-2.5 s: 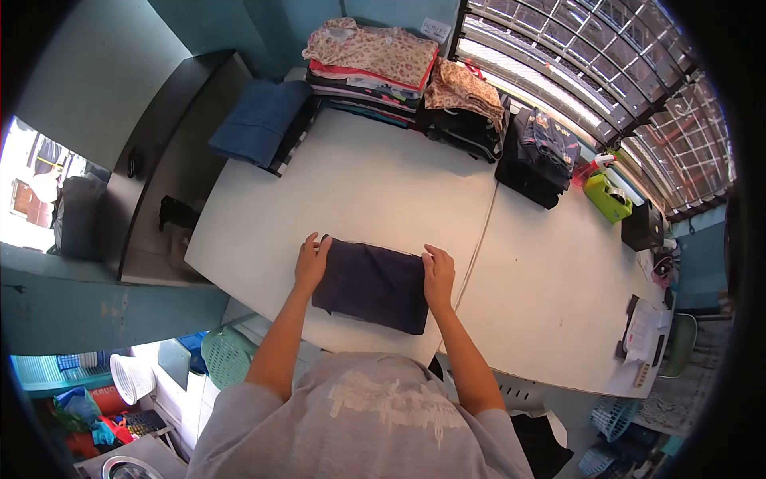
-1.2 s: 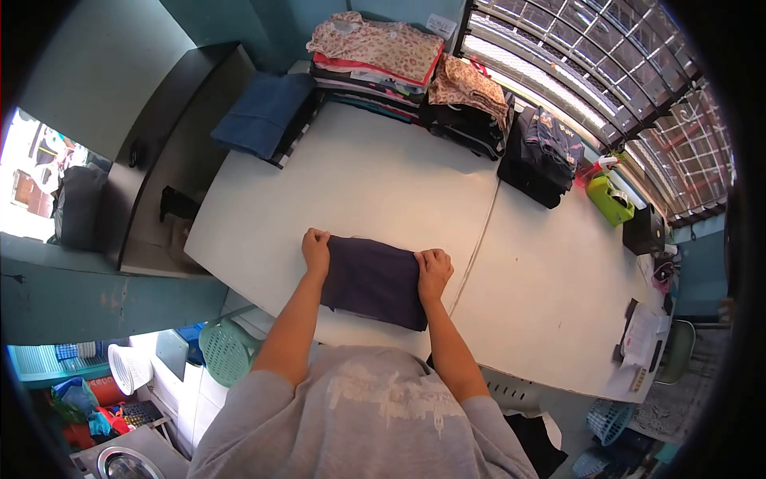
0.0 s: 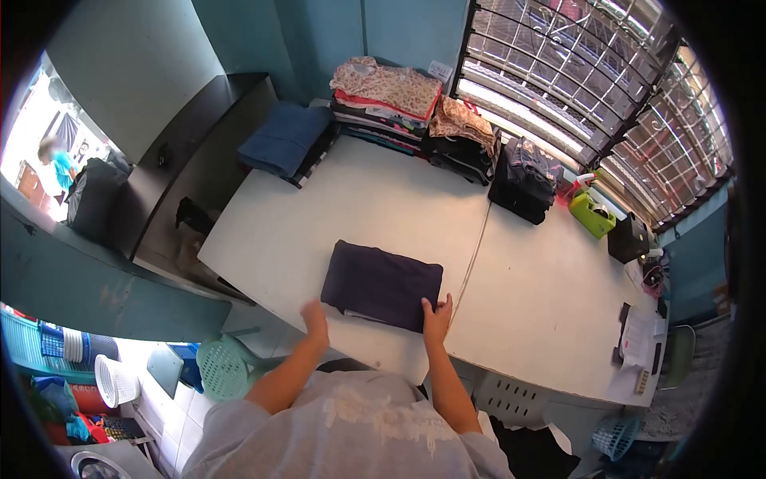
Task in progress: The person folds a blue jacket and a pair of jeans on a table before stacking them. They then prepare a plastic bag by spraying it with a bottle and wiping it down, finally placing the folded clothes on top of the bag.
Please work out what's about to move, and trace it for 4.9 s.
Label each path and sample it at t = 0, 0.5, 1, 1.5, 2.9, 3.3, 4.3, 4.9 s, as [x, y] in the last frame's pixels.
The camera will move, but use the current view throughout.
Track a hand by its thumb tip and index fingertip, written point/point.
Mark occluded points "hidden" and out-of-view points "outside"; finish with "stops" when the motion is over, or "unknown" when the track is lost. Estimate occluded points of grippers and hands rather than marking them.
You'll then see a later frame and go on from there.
folded navy garment: [382, 285] [383, 291] [399, 300] [369, 285] [388, 75] stops
left hand: [315, 298]/[320, 303] [317, 308]/[356, 299] [356, 291]/[358, 290] [323, 272]/[332, 273] [382, 64]/[379, 54] [378, 72]/[377, 61] [396, 281]/[389, 253] [433, 268]/[426, 250]
right hand: [424, 301]/[445, 293] [424, 317]/[434, 307] [440, 327]/[441, 321] [410, 303]/[409, 298] [401, 69]/[416, 62] [402, 84]/[412, 73] [495, 354]/[510, 343] [573, 349]/[578, 342]

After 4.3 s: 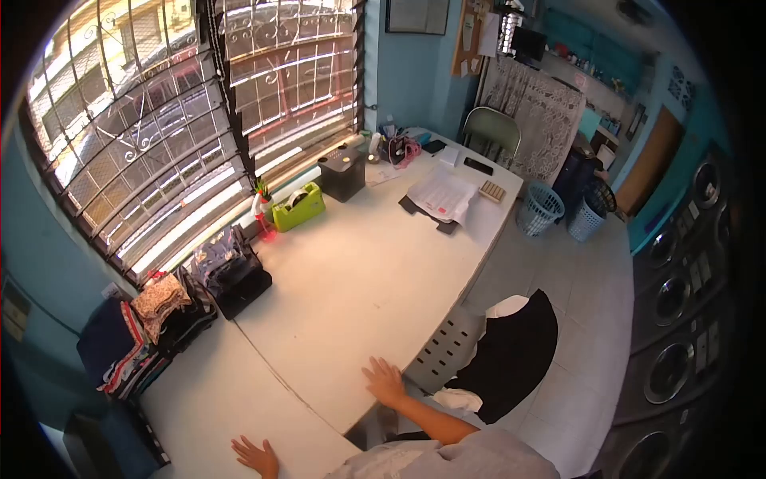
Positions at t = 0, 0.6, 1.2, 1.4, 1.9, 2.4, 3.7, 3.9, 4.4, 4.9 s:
roll of plastic bags: [375, 143] [375, 143] [375, 143] [375, 143] [373, 141] [364, 141] [265, 454] [265, 455] [277, 439] [315, 413]
left hand: [266, 441]/[240, 436] [265, 408]/[248, 404] [342, 297]/[333, 282] [355, 270]/[346, 257] [355, 266]/[345, 257] [352, 263]/[340, 252] [270, 467]/[267, 468] [272, 463]/[267, 467] [267, 447]/[268, 448] [295, 422]/[294, 419]
right hand: [368, 386]/[363, 369] [403, 299]/[397, 291] [391, 171]/[392, 163] [388, 149]/[391, 142] [375, 135]/[375, 132] [376, 131]/[377, 126] [263, 462]/[257, 461] [266, 462]/[260, 459] [268, 438]/[262, 436] [309, 400]/[302, 405]

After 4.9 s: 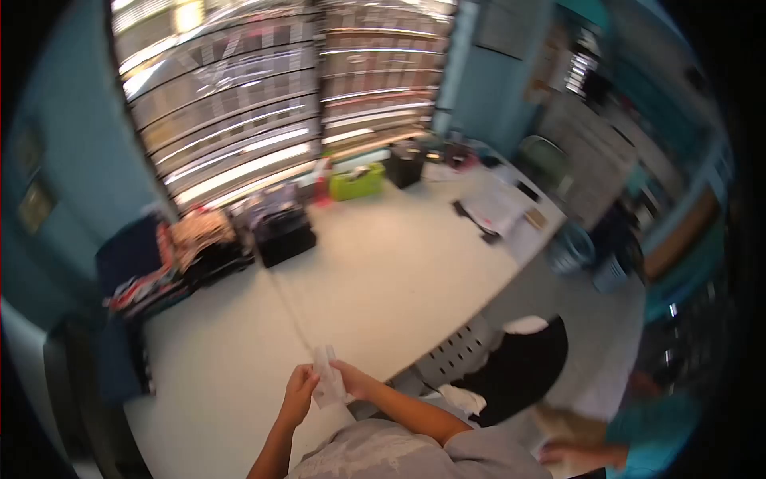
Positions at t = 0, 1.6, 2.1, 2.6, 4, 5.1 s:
roll of plastic bags: [332, 375] hidden [393, 361] [324, 384] [323, 387] [341, 375]
clear plastic bag: hidden hidden [259, 374] [271, 406] [308, 421] [289, 406]

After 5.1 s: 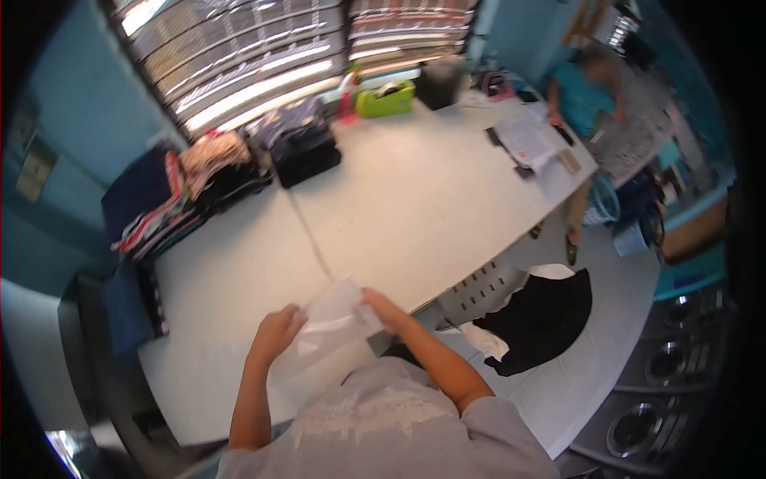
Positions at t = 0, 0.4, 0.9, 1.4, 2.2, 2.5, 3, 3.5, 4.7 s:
roll of plastic bags: [363, 305] [357, 303] [376, 288] [383, 289] [385, 294] [388, 287] [343, 330] [338, 304] [371, 279]
clear plastic bag: [305, 341] [291, 349] [293, 343] [294, 350] [294, 358] [298, 359] [275, 360] [284, 356] [289, 296]
left hand: [305, 318]/[298, 314] [296, 322]/[290, 318] [289, 322]/[283, 318] [282, 330]/[275, 327] [275, 339]/[269, 338] [288, 340]/[281, 341] [324, 336]/[320, 342] [317, 328]/[318, 331] [357, 289]/[354, 273]
right hand: [359, 301]/[351, 297] [349, 300]/[348, 296] [368, 287]/[368, 277] [373, 291]/[375, 280] [376, 287]/[375, 283] [372, 278]/[377, 285] [344, 303]/[348, 310] [347, 279]/[346, 286] [385, 279]/[384, 263]

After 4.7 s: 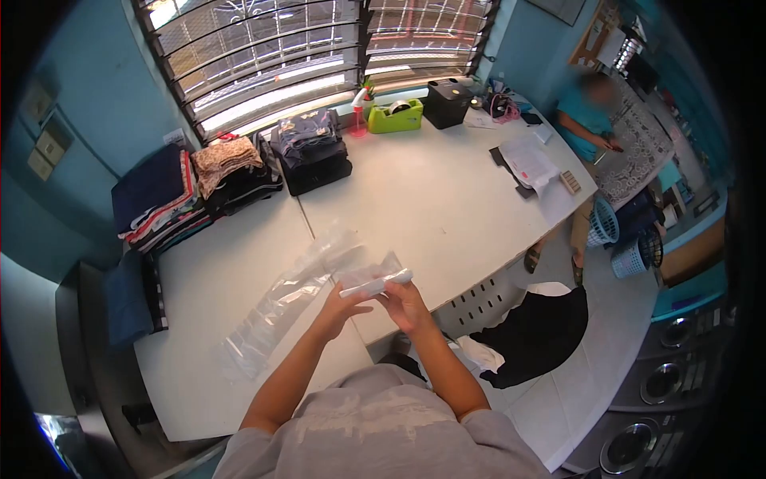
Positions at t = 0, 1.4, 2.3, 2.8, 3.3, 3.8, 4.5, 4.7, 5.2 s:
roll of plastic bags: [376, 284] [373, 250] [497, 77] [478, 76] hidden hidden hidden hidden hidden
clear plastic bag: [285, 302] [285, 302] [285, 302] [285, 302] [285, 302] [285, 302] [304, 297] [328, 278] [334, 272]
left hand: [361, 292]/[359, 278] [361, 258]/[361, 252] [420, 234]/[403, 218] [418, 239]/[403, 223] [410, 247]/[407, 232] [281, 343]/[271, 331] [237, 366]/[232, 365] [250, 355]/[246, 355] [264, 347]/[264, 348]
right hand: [389, 284]/[389, 269] [395, 243]/[387, 235] [500, 80]/[505, 79] [484, 79]/[487, 75] [462, 63]/[457, 69] [402, 117]/[344, 124] [314, 299]/[311, 285] [358, 263]/[358, 251] [304, 292]/[301, 289]

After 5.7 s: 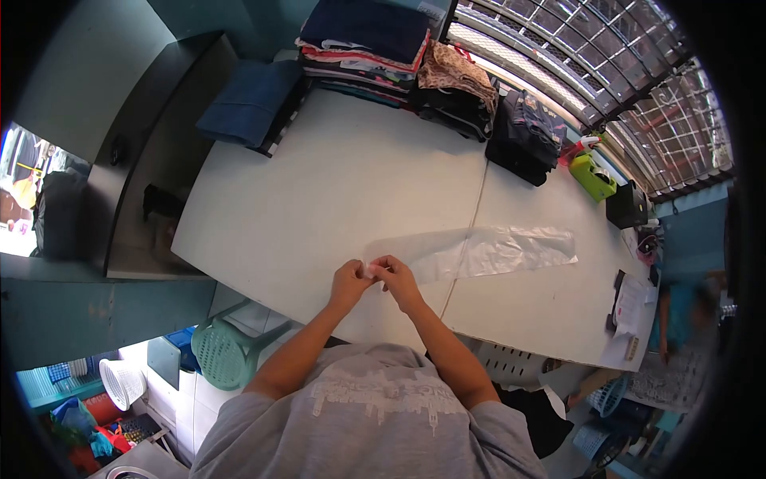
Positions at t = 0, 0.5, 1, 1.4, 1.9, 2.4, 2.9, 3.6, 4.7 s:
clear plastic bag: [473, 253] [471, 253] [475, 253] [480, 254] [487, 256] [416, 260] [289, 331] [246, 399] [208, 383]
left hand: [376, 276]/[361, 278] [354, 266]/[358, 268] [374, 267]/[373, 244] [386, 268]/[389, 259] [393, 266]/[393, 256] [302, 311]/[297, 304] [235, 391]/[226, 383] [193, 441]/[183, 436] [210, 448]/[194, 434]
right hand: [373, 269]/[373, 268] [399, 266]/[397, 267] [398, 278]/[400, 260] [398, 285]/[417, 256] [425, 274]/[422, 268] [417, 228]/[415, 228] [192, 360]/[190, 358] [183, 439]/[187, 433] [180, 409]/[167, 410]

